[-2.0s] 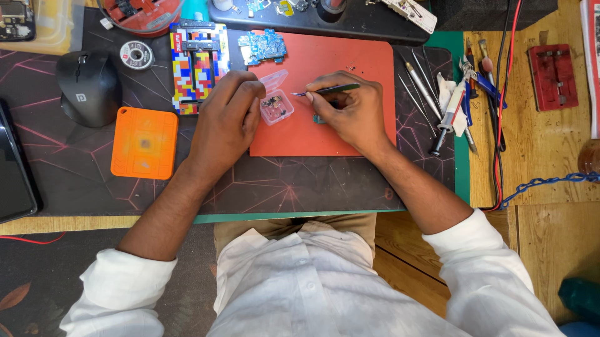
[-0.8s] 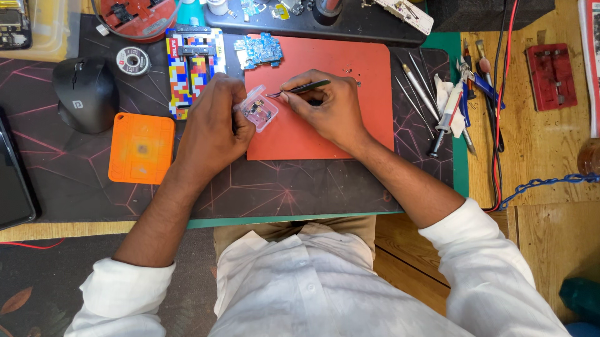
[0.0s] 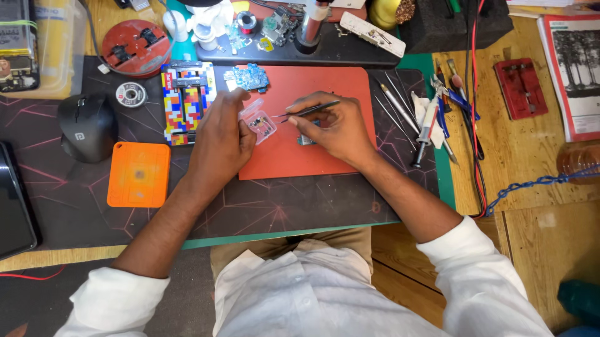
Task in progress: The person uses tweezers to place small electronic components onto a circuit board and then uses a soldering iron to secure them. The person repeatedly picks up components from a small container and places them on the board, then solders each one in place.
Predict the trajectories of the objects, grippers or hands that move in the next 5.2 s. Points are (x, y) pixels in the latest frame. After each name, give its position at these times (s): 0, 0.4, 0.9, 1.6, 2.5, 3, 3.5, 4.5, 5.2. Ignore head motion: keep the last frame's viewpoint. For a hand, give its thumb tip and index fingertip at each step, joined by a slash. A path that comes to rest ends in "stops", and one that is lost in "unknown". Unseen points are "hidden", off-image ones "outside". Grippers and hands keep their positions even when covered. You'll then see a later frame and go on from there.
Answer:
green-handled tweezers: (309, 110) (324, 118) (377, 81) (385, 111) (378, 109) (375, 97) (414, 130) hidden (392, 147)
small clear plastic component box: (259, 123) (282, 111) (285, 106) (288, 102) (294, 95) stops
left hand: (241, 123)/(246, 92) (263, 107)/(273, 78) (268, 102)/(274, 75) (274, 98)/(271, 64) (283, 100)/(275, 67) (283, 100)/(274, 67) (281, 100)/(274, 72) stops
right hand: (293, 123)/(290, 112) (314, 124)/(308, 115) (353, 88)/(359, 79) (371, 113)/(376, 105) (363, 109)/(367, 103) (357, 97)/(362, 90) (398, 123)/(410, 117) (347, 107)/(345, 94) (331, 100)/(332, 94)

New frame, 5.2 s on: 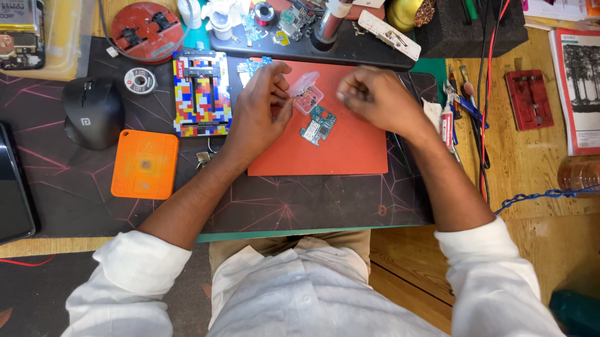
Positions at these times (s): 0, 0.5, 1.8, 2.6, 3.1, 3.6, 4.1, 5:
right hand: (341, 99)/(343, 93) (332, 88)/(333, 84) (330, 123)/(330, 118) (350, 106)/(351, 96) (348, 105)/(351, 100) (317, 89)/(319, 87) (332, 91)/(331, 85) (333, 91)/(336, 89)

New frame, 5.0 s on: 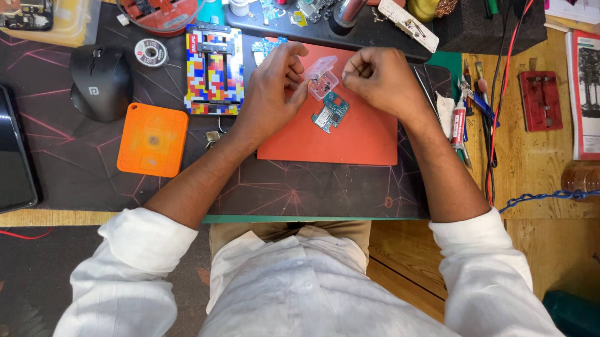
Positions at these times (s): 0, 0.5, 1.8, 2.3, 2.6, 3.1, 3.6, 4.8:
right hand: (347, 78)/(350, 76) (362, 72)/(361, 68) (348, 70)/(348, 66) (375, 85)/(377, 78) (370, 86)/(374, 81) (330, 77)/(335, 74) (370, 72)/(371, 66) (334, 76)/(337, 74)

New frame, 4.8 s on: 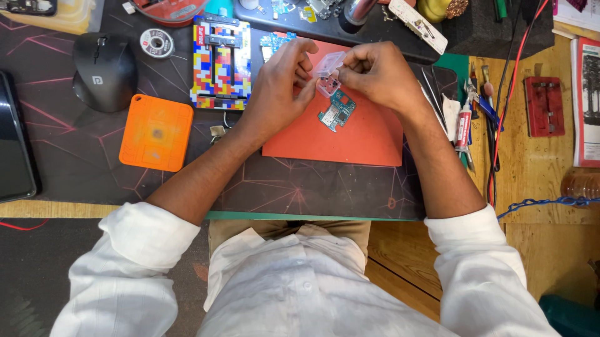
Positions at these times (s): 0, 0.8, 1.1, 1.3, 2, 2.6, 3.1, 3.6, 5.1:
right hand: (339, 75)/(342, 73) (367, 59)/(362, 56) (376, 74)/(376, 66) (372, 75)/(373, 68) (346, 75)/(347, 71) (345, 71)/(348, 65) (344, 71)/(344, 69) (372, 75)/(370, 68) (344, 70)/(343, 68)

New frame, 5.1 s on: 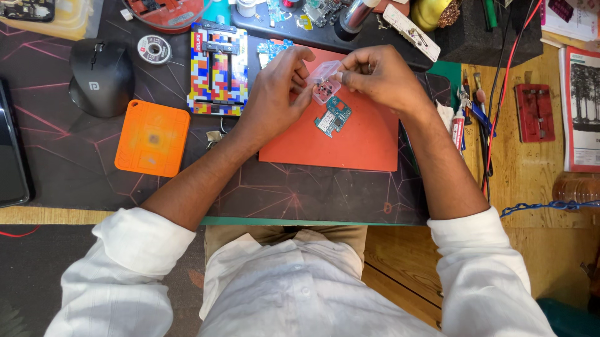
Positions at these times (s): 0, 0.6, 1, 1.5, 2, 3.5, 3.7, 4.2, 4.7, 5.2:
small clear plastic component box: (324, 83) (329, 86) (330, 86) (325, 86) (322, 87) (331, 79) (336, 79) outside (11, 39) (33, 56)
teal circuit board with silver shield: (333, 116) (333, 116) (333, 116) (333, 116) (333, 116) (333, 116) (338, 110) (337, 110) (336, 104) (340, 98)
left hand: (314, 86)/(310, 58) (313, 89)/(312, 61) (314, 89)/(313, 61) (313, 87)/(311, 59) (312, 87)/(310, 60) (318, 99)/(317, 78) (314, 98)/(314, 67) (6, 86)/outside (8, 70)/outside (274, 68)/(273, 39)
right hand: (340, 78)/(339, 76) (367, 91)/(367, 82) (364, 89)/(370, 84) (340, 83)/(342, 86) (333, 85)/(335, 80) (333, 114)/(333, 75) (335, 124)/(339, 64) (342, 122)/(342, 84) (344, 117)/(352, 90) (343, 119)/(359, 89)

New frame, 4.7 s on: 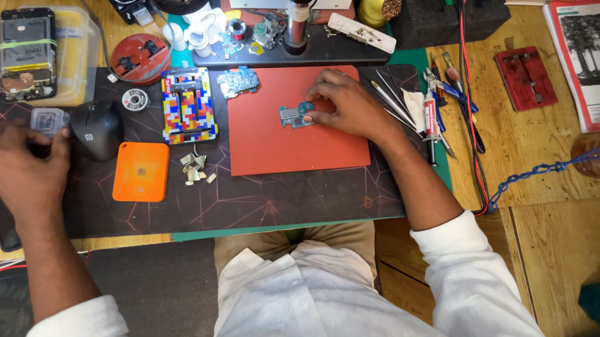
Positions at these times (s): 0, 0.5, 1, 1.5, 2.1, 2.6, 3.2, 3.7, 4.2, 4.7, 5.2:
grey-blue circuit board: hidden hidden (284, 91) (247, 57) (270, 83) (300, 102) (296, 101) (290, 99) (286, 106) (292, 111) (296, 116)
left hand: (59, 146)/(40, 151) (239, 99)/(229, 76) (279, 108)/(278, 72) (251, 81)/(239, 43) (273, 97)/(267, 63) (298, 119)/(298, 83) (291, 117)/(293, 90) (289, 117)/(287, 75) (292, 123)/(283, 79) (287, 129)/(289, 96) (289, 134)/(292, 109)
right hand: (308, 124)/(309, 100) (308, 126)/(314, 97) (308, 132)/(306, 101) (303, 131)/(305, 103) (356, 49)/(357, 39) (378, 38)/(380, 30) (397, 25)/(401, 25) (328, 89)/(319, 74) (309, 103)/(308, 99) (309, 109)/(301, 101) (311, 118)/(306, 113)

